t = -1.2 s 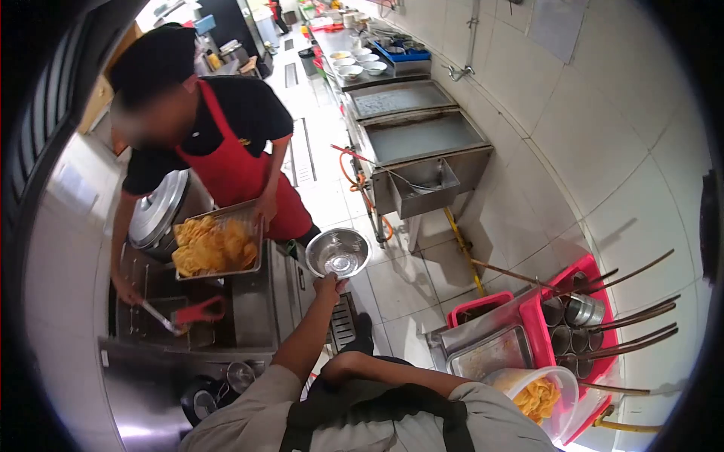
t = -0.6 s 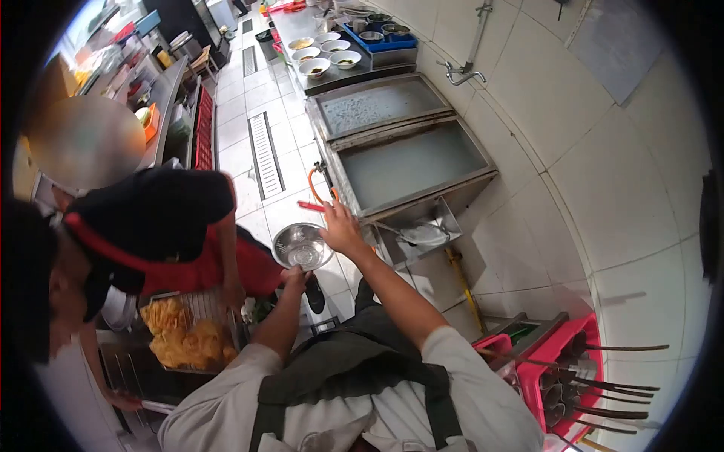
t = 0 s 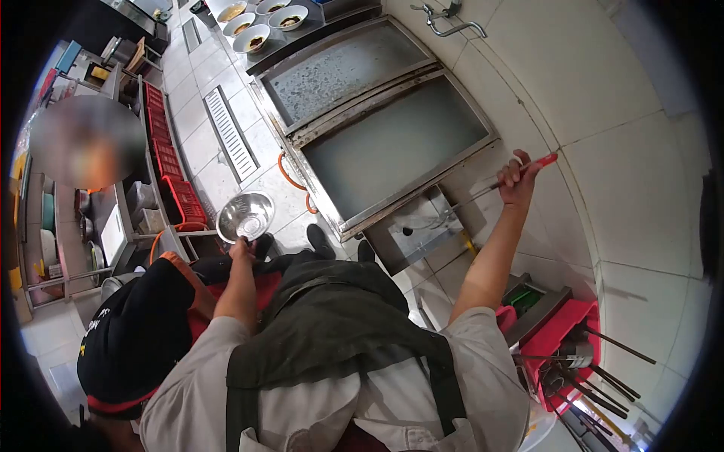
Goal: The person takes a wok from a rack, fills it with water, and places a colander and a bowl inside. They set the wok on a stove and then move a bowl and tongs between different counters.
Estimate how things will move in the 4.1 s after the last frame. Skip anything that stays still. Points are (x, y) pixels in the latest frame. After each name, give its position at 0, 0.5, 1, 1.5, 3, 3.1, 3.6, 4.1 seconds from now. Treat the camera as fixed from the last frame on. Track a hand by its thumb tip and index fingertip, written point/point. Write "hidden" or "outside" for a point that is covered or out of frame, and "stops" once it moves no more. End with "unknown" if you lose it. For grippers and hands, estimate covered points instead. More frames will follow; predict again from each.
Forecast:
stainless steel bowl: (246, 217) (221, 180) (190, 183) (184, 198) outside stops
red-handled metal strainer ladle: (477, 194) (459, 215) (363, 145) hidden hidden hidden hidden hidden
metal tongs: hidden hidden hidden hidden hidden hidden (212, 14) (198, 21)
left hand: (245, 235)/(244, 237) (220, 195)/(220, 196) (189, 199)/(189, 200) (182, 210)/(183, 212) outside outside (210, 14)/(212, 15) (185, 26)/(185, 28)
right hand: (536, 167)/(511, 153) (496, 183)/(500, 186) (314, 82)/(325, 79) (187, 137)/(188, 135) (210, 34)/(211, 36) (211, 32)/(212, 34) (215, 24)/(220, 26) (217, 27)/(220, 31)

